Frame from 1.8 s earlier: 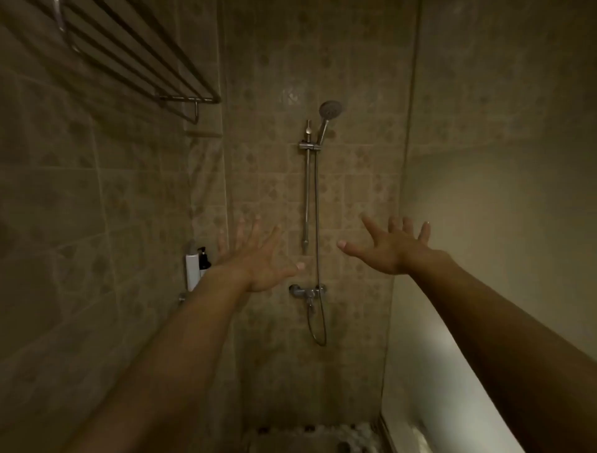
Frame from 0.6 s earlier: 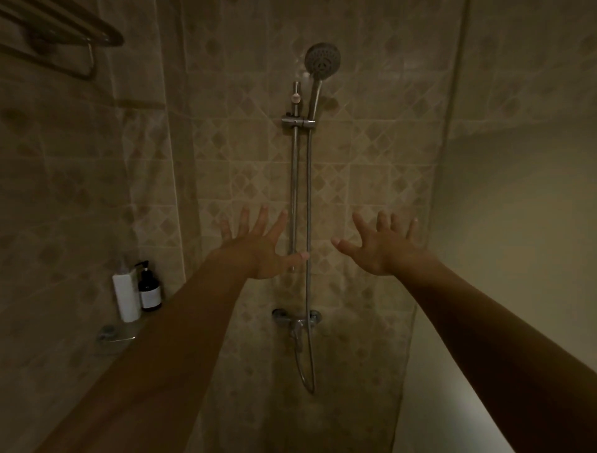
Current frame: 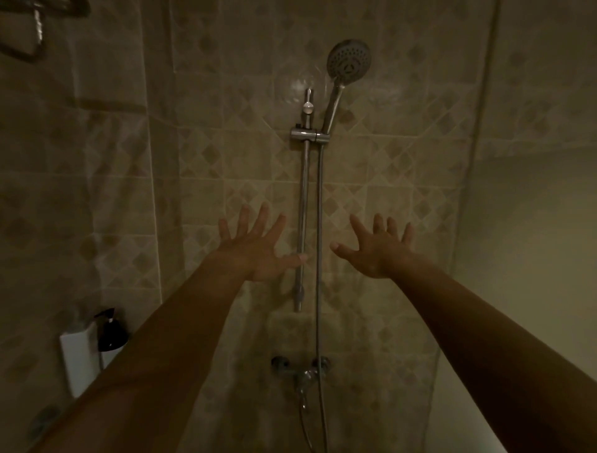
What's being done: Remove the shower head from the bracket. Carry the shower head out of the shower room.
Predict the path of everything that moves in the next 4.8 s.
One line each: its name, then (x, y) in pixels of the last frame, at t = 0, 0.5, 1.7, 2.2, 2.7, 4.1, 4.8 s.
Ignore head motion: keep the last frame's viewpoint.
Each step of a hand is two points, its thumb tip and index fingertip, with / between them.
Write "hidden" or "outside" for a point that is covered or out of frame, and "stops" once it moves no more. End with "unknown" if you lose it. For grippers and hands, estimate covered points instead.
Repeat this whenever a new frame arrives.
chrome handheld shower head: (341, 82) (341, 82) (341, 82) (367, 95) (351, 168) (345, 350) (411, 371)
metal shower hose: (318, 327) (318, 327) (318, 327) (338, 242) (345, 329) outside outside
left hand: (306, 256)/(284, 213) (308, 222)/(292, 183) (350, 155)/(329, 121) (371, 165)/(359, 132) (354, 224)/(356, 218) (348, 434)/outside outside
right hand: (332, 242)/(354, 212) (321, 204)/(340, 180) (327, 113)/(328, 111) (353, 123)/(357, 129) (342, 197)/(348, 198) (333, 384)/(339, 395) (388, 378)/(383, 408)

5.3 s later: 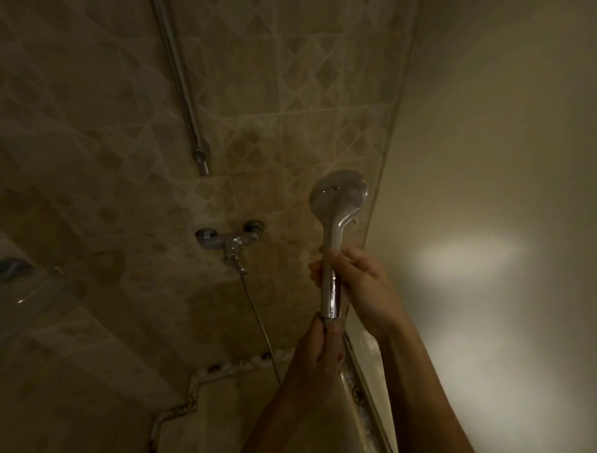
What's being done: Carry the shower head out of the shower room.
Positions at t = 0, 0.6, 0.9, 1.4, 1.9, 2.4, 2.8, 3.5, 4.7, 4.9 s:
chrome handheld shower head: (334, 222) (312, 233) (325, 227) (340, 226) (359, 226) (360, 227) (343, 225) (335, 228) (333, 228) (336, 222)
metal shower hose: (269, 346) (267, 354) (267, 355) (267, 363) stops
left hand: (345, 328)/(349, 337) (343, 327)/(342, 328) (340, 325)/(343, 331) (348, 330)/(349, 334) (354, 335)/(358, 329) (352, 335)/(360, 330) (352, 343)/(351, 325) (344, 341)/(344, 330) (352, 340)/(351, 334) (350, 341)/(352, 316)
right hand: (328, 253)/(317, 261) (318, 273)/(315, 261) (316, 281)/(324, 263) (326, 290)/(338, 256) (331, 297)/(348, 259) (330, 293)/(352, 261) (321, 295)/(344, 263) (322, 296)/(342, 259) (328, 302)/(335, 263) (312, 300)/(338, 260)

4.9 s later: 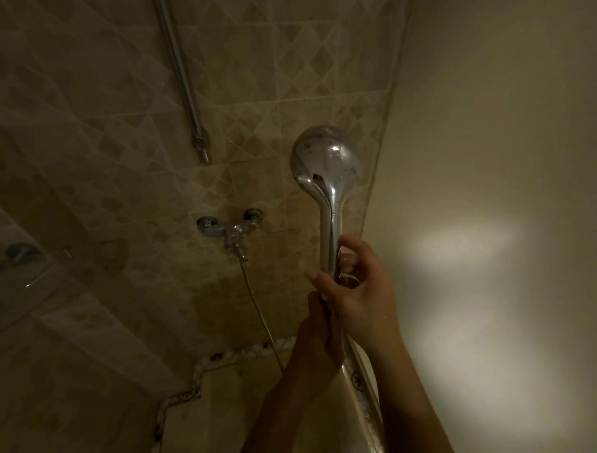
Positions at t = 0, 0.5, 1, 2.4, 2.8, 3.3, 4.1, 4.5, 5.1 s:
chrome handheld shower head: (330, 198) (322, 197) (324, 205) (328, 209) (337, 216) (330, 213) (327, 218) (314, 220) (363, 218)
metal shower hose: (270, 336) (267, 337) (267, 338) (267, 341) (267, 341) (269, 341) (268, 336) (267, 331) (267, 319)
left hand: (344, 309)/(346, 286) (336, 311)/(339, 279) (336, 309)/(335, 285) (343, 316)/(342, 294) (341, 315)/(340, 304) (341, 314)/(343, 303) (342, 311)/(340, 313) (339, 308)/(339, 303) (331, 314)/(329, 318)
right hand: (309, 271)/(333, 234) (308, 274)/(328, 239) (308, 272)/(323, 241) (311, 283)/(327, 245) (313, 281)/(316, 255) (314, 286)/(322, 250) (325, 272)/(328, 240) (318, 271)/(322, 236) (357, 253)/(339, 244)

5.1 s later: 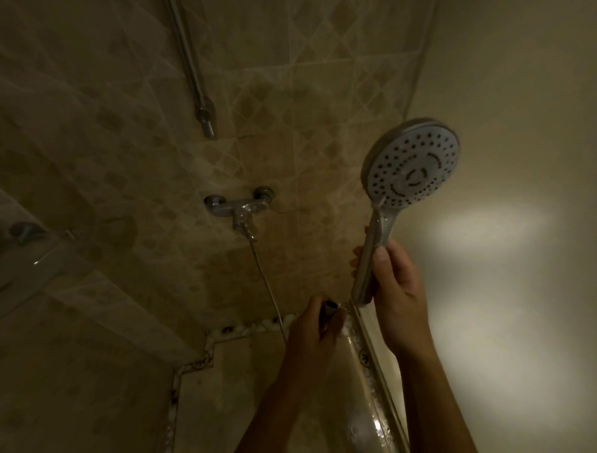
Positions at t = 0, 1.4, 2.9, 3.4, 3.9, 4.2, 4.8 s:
chrome handheld shower head: (388, 207) (364, 380) (367, 239) (466, 247) outside hidden hidden
metal shower hose: (276, 311) (287, 327) (266, 284) (266, 284) hidden hidden hidden
left hand: (346, 310)/(343, 314) (332, 389)/(327, 389) (355, 276)/(360, 267) (425, 307)/(441, 300) outside unknown
right hand: (379, 247)/(358, 236) (364, 397)/(361, 391) (363, 263)/(356, 261) (444, 282)/(445, 265) outside unknown

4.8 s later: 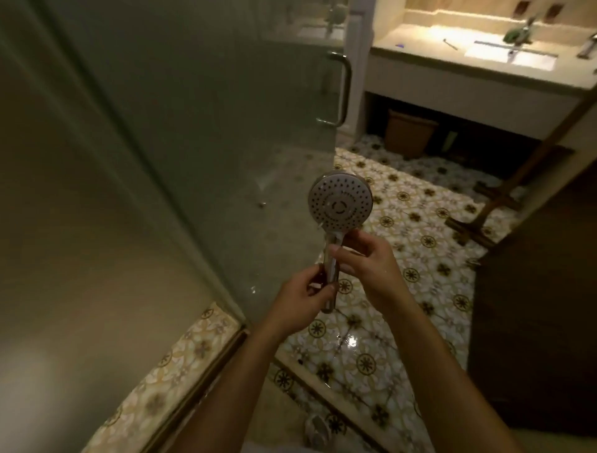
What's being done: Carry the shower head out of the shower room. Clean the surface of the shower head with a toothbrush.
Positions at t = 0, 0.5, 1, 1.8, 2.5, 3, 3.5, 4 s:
chrome handheld shower head: (336, 231) (439, 211) (458, 165) (461, 101) (520, 74) (499, 64) (464, 45) (466, 39)
left hand: (334, 283)/(336, 272) (424, 257)/(427, 245) (440, 202)/(445, 198) (449, 131)/(455, 128) (512, 98)/(514, 101) (493, 85)/(494, 87) (458, 65)/(460, 65) (462, 56)/(461, 59)
right hand: (333, 249)/(330, 234) (437, 216)/(438, 207) (452, 171)/(456, 160) (450, 116)/(460, 99) (508, 92)/(518, 82) (488, 84)/(496, 69) (464, 44)/(461, 43) (465, 39)/(464, 36)

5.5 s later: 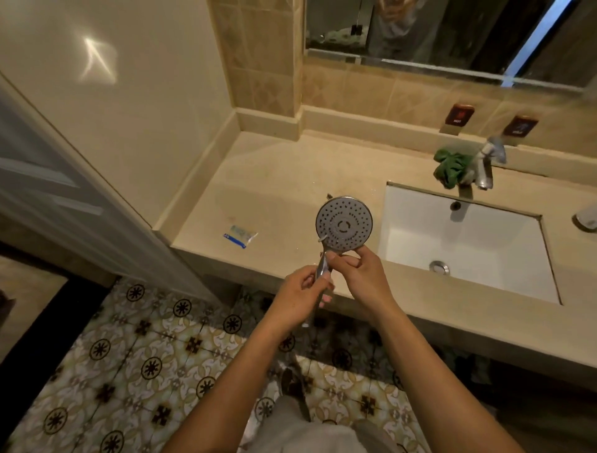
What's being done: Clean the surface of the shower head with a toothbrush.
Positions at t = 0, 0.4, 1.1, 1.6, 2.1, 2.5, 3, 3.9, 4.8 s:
chrome handheld shower head: (332, 248) (311, 224) (322, 209) (342, 198) (338, 193) (335, 193) (334, 194) (340, 189) (341, 187)
slim toothbrush: (330, 197) (330, 197) (343, 206) (360, 197) (355, 189) (370, 186) (353, 198) (363, 183) (362, 189)
left hand: (328, 271)/(333, 279) (306, 231)/(308, 250) (321, 212)/(321, 234) (340, 201)/(338, 218) (333, 193)/(333, 210) (331, 192)/(330, 207) (329, 193)/(328, 210) (337, 191)/(334, 209) (339, 188)/(336, 206)
right hand: (329, 252)/(333, 245) (318, 242)/(313, 235) (355, 219)/(355, 221) (371, 201)/(369, 214) (363, 193)/(363, 204) (372, 189)/(369, 199) (363, 205)/(364, 216) (369, 187)/(369, 197) (370, 194)/(373, 204)

